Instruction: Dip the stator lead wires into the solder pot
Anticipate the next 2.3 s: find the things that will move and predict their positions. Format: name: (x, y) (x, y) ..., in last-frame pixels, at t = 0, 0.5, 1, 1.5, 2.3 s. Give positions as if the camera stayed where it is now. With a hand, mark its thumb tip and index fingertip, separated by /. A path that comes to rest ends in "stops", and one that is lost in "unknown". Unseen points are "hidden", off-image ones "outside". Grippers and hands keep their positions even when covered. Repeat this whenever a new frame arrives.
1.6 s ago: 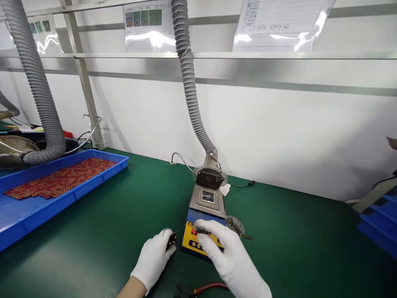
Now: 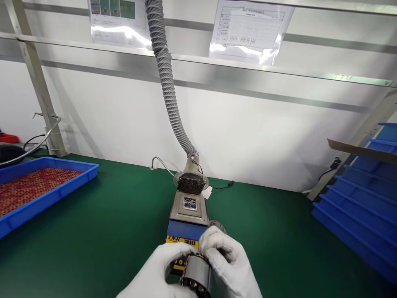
cylindrical stator with copper windings: (197, 276) (187, 251) (183, 249) (179, 251) (187, 253)
left hand: (189, 292)/(193, 250) (194, 265)/(195, 231) (178, 252)/(182, 240) (171, 252)/(173, 232) (158, 237)/(161, 227)
right hand: (208, 243)/(206, 258) (191, 248)/(180, 225) (188, 250)/(180, 228) (187, 252)/(178, 230) (199, 244)/(181, 232)

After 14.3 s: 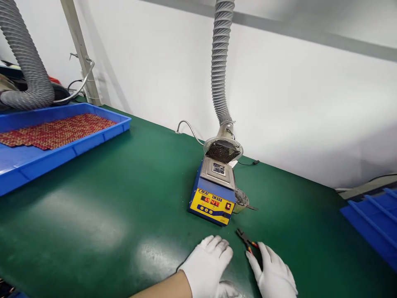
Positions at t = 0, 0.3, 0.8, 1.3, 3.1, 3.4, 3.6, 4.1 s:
red-handled cutting pliers: (250, 246) (283, 256) hidden hidden (275, 262) stops
small cup of solder dross with scraper: (240, 201) (240, 201) (242, 198) (243, 199) hidden outside outside outside
left hand: (240, 292)/(231, 252) (179, 195)/(179, 195) (194, 166)/(193, 159) (186, 209)/(194, 198) unknown
right hand: (251, 252)/(258, 244) (255, 246)/(254, 234) (239, 208)/(245, 203) (241, 207)/(245, 204) (182, 271)/(190, 238) (203, 273)/(196, 242) outside/(211, 269) outside/(132, 293)

